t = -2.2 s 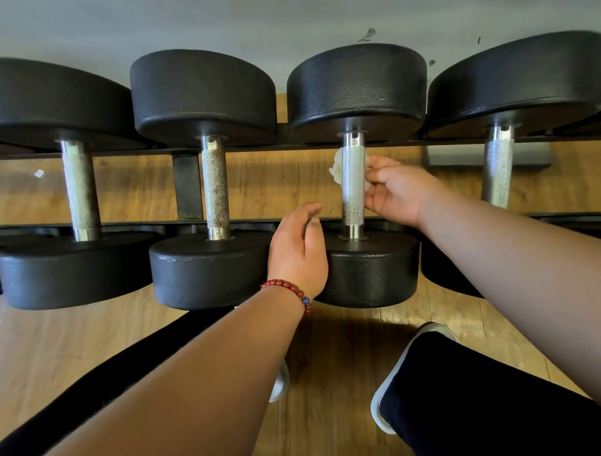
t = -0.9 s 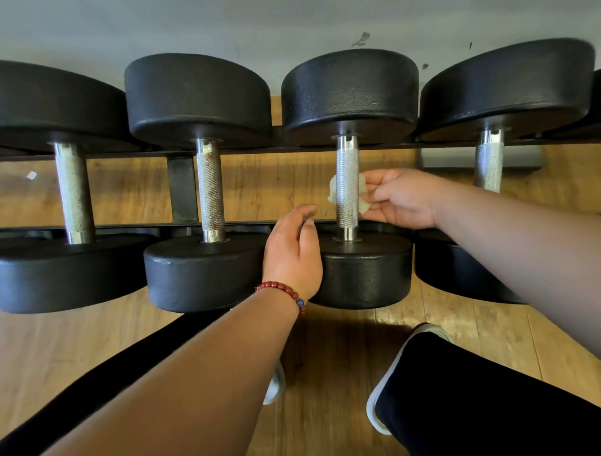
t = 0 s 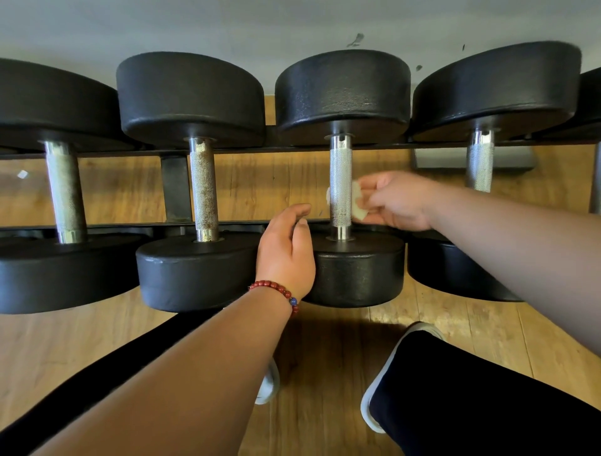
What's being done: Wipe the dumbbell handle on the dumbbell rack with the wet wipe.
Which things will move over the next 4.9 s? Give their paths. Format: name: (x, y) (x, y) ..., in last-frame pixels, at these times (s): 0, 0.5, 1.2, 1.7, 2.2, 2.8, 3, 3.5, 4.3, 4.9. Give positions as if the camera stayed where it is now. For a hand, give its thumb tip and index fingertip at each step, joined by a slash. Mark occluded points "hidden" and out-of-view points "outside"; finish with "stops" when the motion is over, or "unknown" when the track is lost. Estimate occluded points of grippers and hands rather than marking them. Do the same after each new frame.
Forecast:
crumpled white wet wipe: (356, 199) (359, 212) (362, 219) (357, 190) (305, 168) (323, 169) (326, 169) (324, 162) stops
left hand: (296, 219)/(309, 204) (296, 218)/(309, 203) (297, 218)/(309, 202) (323, 183)/(310, 160) (310, 169)/(301, 169) (326, 161)/(335, 165) (333, 159)/(342, 167) (322, 149)/(335, 156) (319, 146)/(332, 148) (321, 151)/(334, 153)
right hand: (354, 205)/(337, 190) (358, 216)/(338, 206) (368, 222)/(347, 214) (367, 199)/(362, 177) (360, 201)/(363, 179) (368, 207)/(361, 196) (369, 208)/(359, 200) (368, 209)/(357, 208) (362, 210)/(353, 213) (363, 209)/(354, 214)

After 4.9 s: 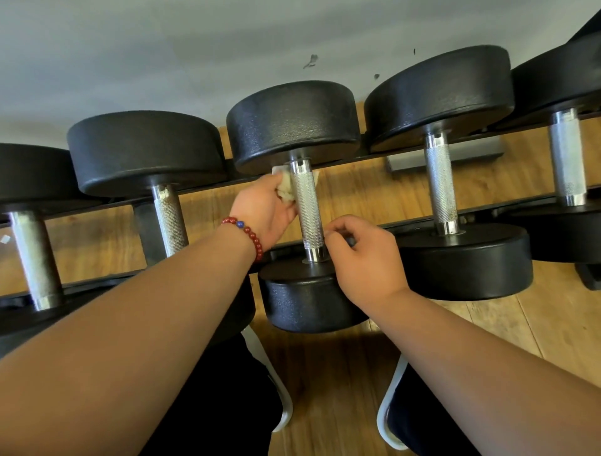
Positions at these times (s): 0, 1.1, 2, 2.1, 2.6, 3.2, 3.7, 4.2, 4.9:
crumpled white wet wipe: (286, 184) (287, 197) (295, 245) (294, 249) (304, 262) (307, 305) (308, 298) (311, 302) (328, 298)
left hand: (284, 177)/(298, 176) (286, 197)/(296, 195) (294, 239)/(296, 257) (292, 244)/(293, 264) (282, 273)/(294, 250) (293, 325)/(288, 269) (283, 312)/(279, 265) (280, 311)/(280, 264) (289, 314)/(280, 264)
right hand: (330, 230)/(321, 236) (331, 231)/(322, 235) (329, 230)/(320, 234) (330, 230)/(322, 234) (338, 242)/(328, 232) (325, 326)/(305, 282) (342, 313)/(318, 285) (310, 327)/(319, 280) (328, 324)/(336, 275)

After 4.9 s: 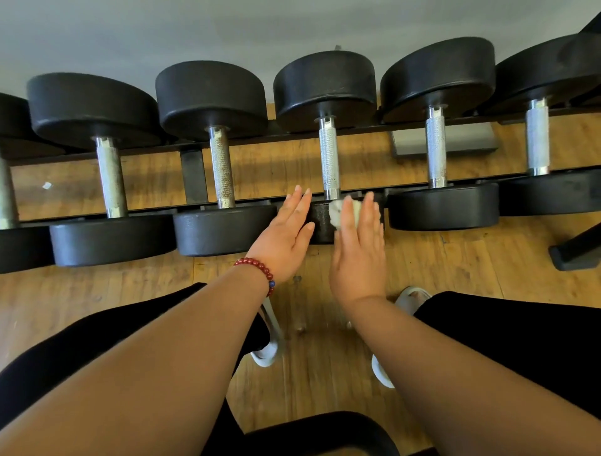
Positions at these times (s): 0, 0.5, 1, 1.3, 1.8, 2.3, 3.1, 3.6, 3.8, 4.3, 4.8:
crumpled white wet wipe: (342, 212) (369, 212) (334, 204) (323, 222) (326, 216) (319, 197) (314, 85) (329, 87) (299, 77) (307, 79) (338, 62)
left hand: (312, 223)/(307, 188) (320, 232)/(313, 188) (312, 228)/(303, 187) (302, 225)/(298, 190) (291, 216)/(287, 192) (273, 202)/(259, 198) (274, 171)/(266, 172) stops
right hand: (340, 232)/(349, 195) (366, 222)/(384, 196) (336, 222)/(330, 187) (326, 237)/(314, 209) (329, 232)/(315, 207) (335, 218)/(316, 186) (328, 107)/(308, 66) (336, 107)/(332, 64) (305, 97)/(288, 65) (310, 92)/(304, 58) (329, 76)/(346, 43)

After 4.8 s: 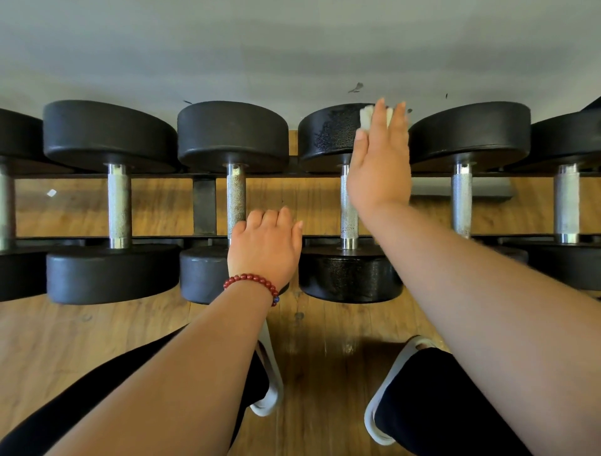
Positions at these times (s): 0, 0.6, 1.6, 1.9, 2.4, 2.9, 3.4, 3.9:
crumpled white wet wipe: (373, 117) (346, 151) (223, 193) (233, 197) (230, 191) (231, 208) (229, 190) (233, 206)
left hand: (296, 221)/(284, 212) (296, 221)/(286, 205) (196, 223)/(200, 208) stops
right hand: (362, 130)/(382, 99) (356, 177)/(344, 131) (252, 207)/(215, 180) (243, 221)/(212, 206) (251, 205)/(217, 188) (250, 221)/(215, 214) (245, 196)/(217, 182) (253, 225)/(218, 215)

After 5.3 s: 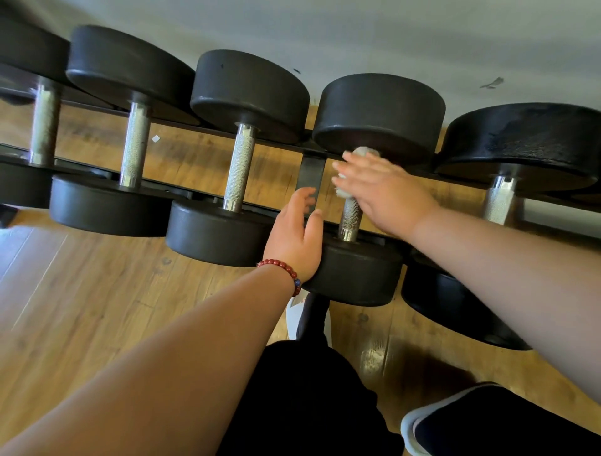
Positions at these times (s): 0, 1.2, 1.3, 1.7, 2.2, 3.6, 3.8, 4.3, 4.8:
crumpled white wet wipe: (352, 171) (355, 181) (352, 193) (353, 184) (358, 185) (368, 174) (371, 162) (360, 187) (368, 196)
right hand: (357, 188)/(332, 167) (359, 206)/(331, 183) (366, 215)/(334, 196) (343, 196)/(335, 183) (353, 174)/(360, 179) (351, 163)/(363, 171) (357, 145)/(366, 157) (356, 174)/(358, 179) (349, 200)/(358, 193)

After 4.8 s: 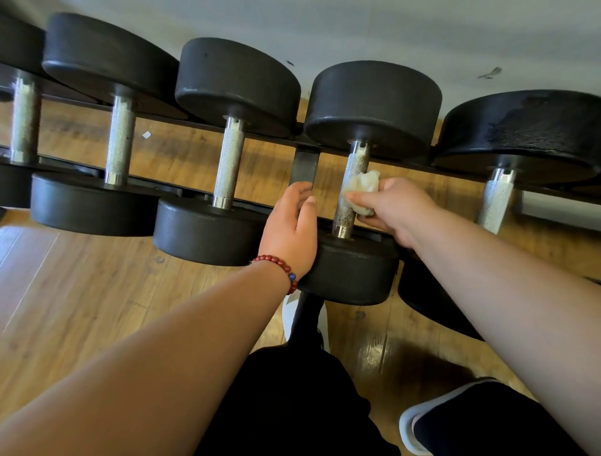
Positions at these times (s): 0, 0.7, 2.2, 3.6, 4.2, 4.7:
crumpled white wet wipe: (363, 191) (350, 198) (351, 187) (365, 186) (370, 176) (368, 177)
right hand: (344, 195)/(353, 188) (357, 196)/(355, 171) (364, 191)/(346, 170) (371, 168)/(377, 161) (369, 169)/(371, 161) (374, 168)/(378, 158)

